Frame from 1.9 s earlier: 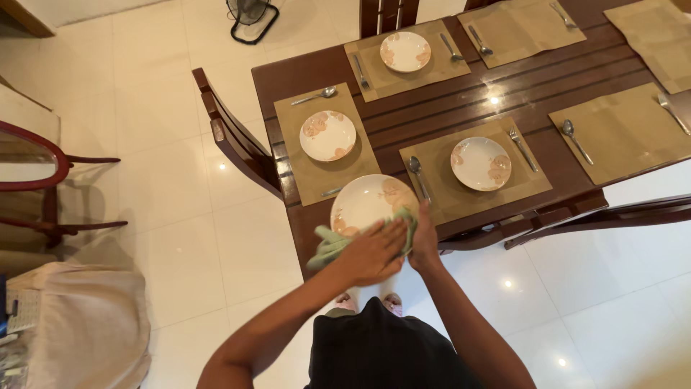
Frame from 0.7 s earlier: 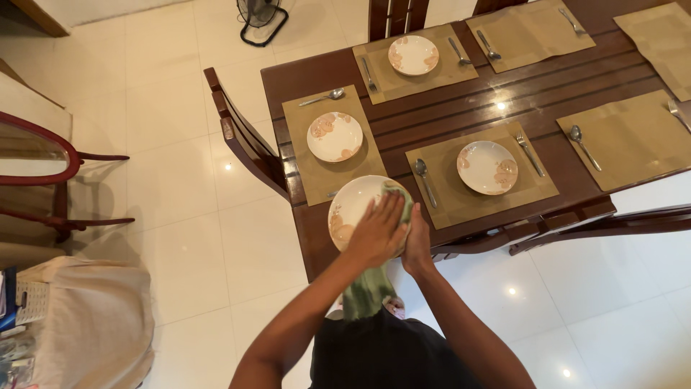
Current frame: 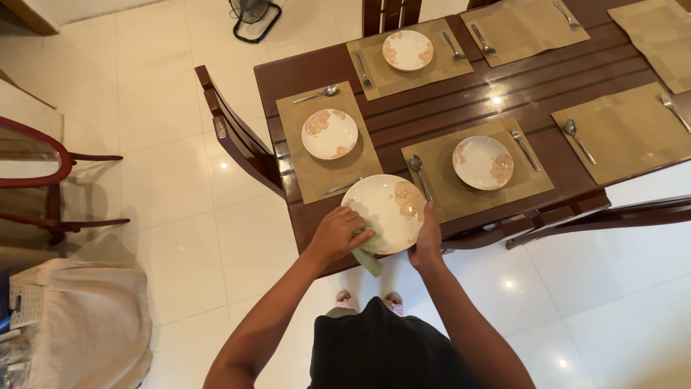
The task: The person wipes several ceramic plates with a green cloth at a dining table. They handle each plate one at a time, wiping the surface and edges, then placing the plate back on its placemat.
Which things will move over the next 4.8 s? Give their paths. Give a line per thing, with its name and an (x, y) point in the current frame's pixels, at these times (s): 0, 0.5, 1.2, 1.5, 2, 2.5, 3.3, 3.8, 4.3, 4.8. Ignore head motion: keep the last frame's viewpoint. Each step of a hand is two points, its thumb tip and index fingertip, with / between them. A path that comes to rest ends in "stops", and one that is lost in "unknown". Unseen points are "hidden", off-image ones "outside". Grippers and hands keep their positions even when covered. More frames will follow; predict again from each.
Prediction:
white ceramic plate with floral pattern: (383, 214) (371, 222) (380, 210) (373, 215) (388, 208) (363, 222) (369, 220) (386, 214) (380, 224) (382, 219)
green cloth: (365, 244) (365, 190) (394, 224) (361, 192) (399, 231) (369, 187) (362, 185) (394, 248) (349, 207) (349, 183)
left hand: (371, 234)/(358, 230) (366, 199)/(345, 181) (389, 253)/(389, 227) (373, 212)/(360, 187) (393, 259)/(393, 237) (386, 211)/(374, 187) (373, 213)/(364, 185) (388, 265)/(395, 253) (367, 219)/(366, 204) (359, 194)/(354, 189)
right hand: (429, 204)/(409, 200) (413, 209)/(392, 206) (427, 202)/(406, 200) (416, 208)/(403, 202) (437, 200)/(416, 194) (410, 212)/(390, 208) (414, 209)/(393, 207) (433, 196)/(409, 196) (424, 208)/(401, 203) (396, 222)/(386, 229)

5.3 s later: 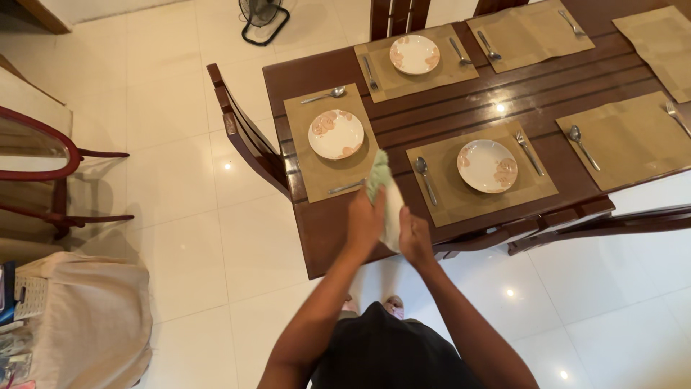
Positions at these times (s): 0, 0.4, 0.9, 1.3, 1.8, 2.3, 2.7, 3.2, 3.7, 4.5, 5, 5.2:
white ceramic plate with floral pattern: (389, 214) (387, 207) (391, 220) (390, 216) (410, 204) (398, 199) (387, 214) (400, 196) (394, 206) (401, 202) (399, 205) (383, 218)
green cloth: (378, 177) (407, 194) (388, 187) (391, 193) (367, 216) (413, 214) (385, 177) (392, 191) (383, 191) (396, 212) (356, 199) (363, 179)
left hand: (383, 187)/(378, 180) (405, 222)/(401, 199) (390, 207)/(383, 188) (394, 214)/(384, 189) (369, 214)/(371, 220) (415, 242)/(416, 212) (387, 189)/(377, 162) (403, 220)/(400, 193) (401, 212)/(393, 185) (407, 238)/(405, 207) (355, 200)/(360, 206) (365, 184)/(365, 190)
right hand: (405, 210)/(397, 229) (413, 205)/(399, 201) (410, 210)/(394, 225) (414, 206)/(393, 215) (445, 198)/(425, 194) (437, 200)/(407, 194) (412, 205)/(388, 201) (437, 191)/(419, 183) (431, 199)/(413, 192) (437, 199)/(416, 193) (437, 200)/(421, 192) (405, 210)/(387, 221)

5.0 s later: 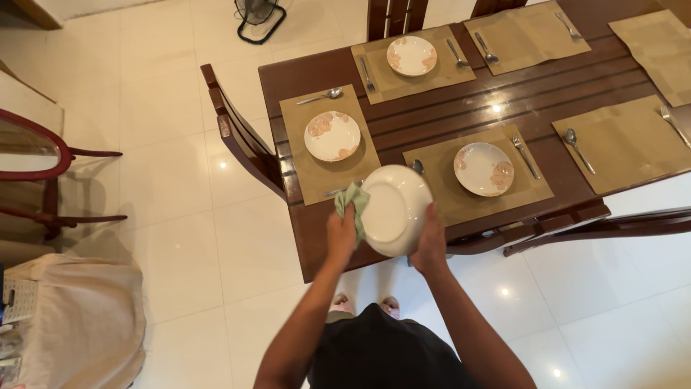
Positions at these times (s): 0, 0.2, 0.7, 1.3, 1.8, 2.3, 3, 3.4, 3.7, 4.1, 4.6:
white ceramic plate with floral pattern: (395, 211) (380, 223) (392, 211) (400, 198) (381, 223) (384, 221) (408, 187) (384, 210) (384, 219) (399, 213) (388, 215)
green cloth: (352, 204) (360, 184) (397, 214) (354, 208) (371, 183) (362, 184) (388, 221) (393, 200) (390, 197) (387, 227) (368, 205)
left hand: (351, 205)/(356, 211) (361, 189)/(361, 195) (411, 249)/(414, 225) (356, 206)/(361, 204) (387, 203)/(380, 182) (364, 192)/(363, 186) (404, 251)/(396, 215) (399, 222)/(404, 191) (403, 216)/(403, 186) (392, 251)/(396, 223) (383, 213)/(373, 194)
right hand: (434, 206)/(418, 197) (402, 216)/(384, 227) (438, 204)/(406, 203) (449, 201)/(425, 189) (409, 213)/(387, 227) (413, 208)/(392, 217) (446, 192)/(418, 184) (415, 209)/(399, 201) (418, 210)/(395, 205) (440, 202)/(417, 197) (412, 205)/(393, 220)

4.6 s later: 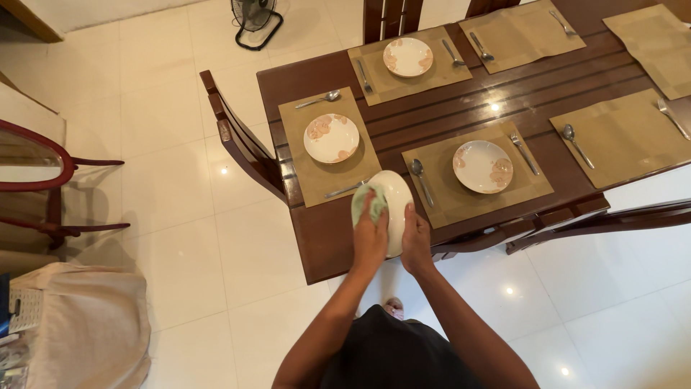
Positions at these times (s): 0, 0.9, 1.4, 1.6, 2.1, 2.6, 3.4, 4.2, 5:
white ceramic plate with floral pattern: (389, 214) (388, 214) (398, 207) (391, 212) (401, 207) (387, 215) (405, 212) (375, 211) (381, 219)
green cloth: (368, 204) (376, 210) (375, 213) (369, 205) (376, 224) (377, 215) (366, 219) (363, 248) (330, 232)
left hand: (383, 211)/(373, 193) (393, 226)/(388, 201) (376, 216)/(367, 195) (382, 210)/(372, 195) (383, 239)/(376, 210) (382, 218)/(379, 207) (363, 214)/(371, 219) (341, 215)/(361, 213) (341, 219)/(337, 216)
right hand: (411, 203)/(394, 219) (419, 206)/(398, 203) (428, 202)/(411, 195) (416, 205)/(396, 203) (434, 203)/(416, 197) (402, 216)/(388, 229) (439, 206)/(420, 210) (367, 249)/(377, 239) (416, 217)/(409, 209)

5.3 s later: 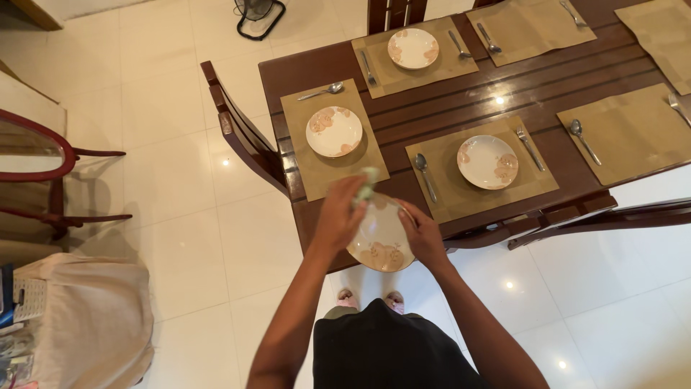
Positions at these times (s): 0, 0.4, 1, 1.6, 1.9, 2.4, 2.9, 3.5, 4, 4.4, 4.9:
white ceramic plate with floral pattern: (379, 232) (382, 235) (384, 237) (380, 239) (380, 241) (380, 239) (380, 237) (377, 242) (386, 228) (376, 229) (372, 245)
green cloth: (365, 186) (389, 190) (398, 194) (376, 197) (388, 203) (368, 194) (367, 192) (381, 196) (353, 199) (346, 197) (377, 203)
left hand: (364, 201)/(364, 178) (382, 199)/(389, 187) (391, 204)/(399, 191) (372, 205)/(375, 193) (382, 214)/(387, 203) (368, 206)/(368, 194) (367, 204)/(366, 189) (379, 208)/(382, 194) (356, 205)/(351, 189) (346, 201)/(344, 189) (376, 211)/(377, 199)
right hand: (401, 214)/(397, 203) (404, 207)/(400, 198) (405, 209)/(400, 201) (407, 216)/(404, 217) (396, 215)/(398, 217) (404, 212)/(401, 210) (405, 210)/(401, 208) (400, 212)/(397, 208) (419, 204)/(415, 198) (410, 215)/(410, 214) (386, 214)/(391, 215)

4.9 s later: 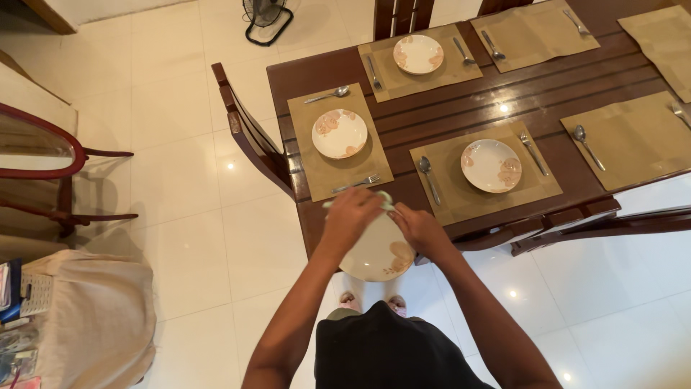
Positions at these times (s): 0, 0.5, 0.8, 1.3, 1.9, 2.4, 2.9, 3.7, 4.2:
white ceramic plate with floral pattern: (377, 243) (394, 227) (381, 239) (394, 223) (386, 229) (380, 225) (386, 228) (387, 229) (382, 241)
green cloth: (382, 201) (366, 193) (386, 195) (362, 194) (377, 183) (363, 189) (366, 187) (366, 189) (374, 200)
left hand: (382, 209)/(383, 197) (367, 199)/(364, 186) (383, 204)/(385, 191) (365, 197)/(360, 185) (378, 193)/(378, 179) (363, 195)/(363, 181) (367, 196)/(365, 182) (369, 196)/(365, 181) (372, 208)/(374, 196)
right hand: (391, 214)/(396, 214) (421, 202)/(421, 206) (402, 211)/(404, 215) (426, 199)/(423, 199) (415, 202)/(415, 209) (407, 212)/(411, 205) (412, 195)/(412, 197) (419, 198)/(417, 205) (404, 219)/(404, 207)

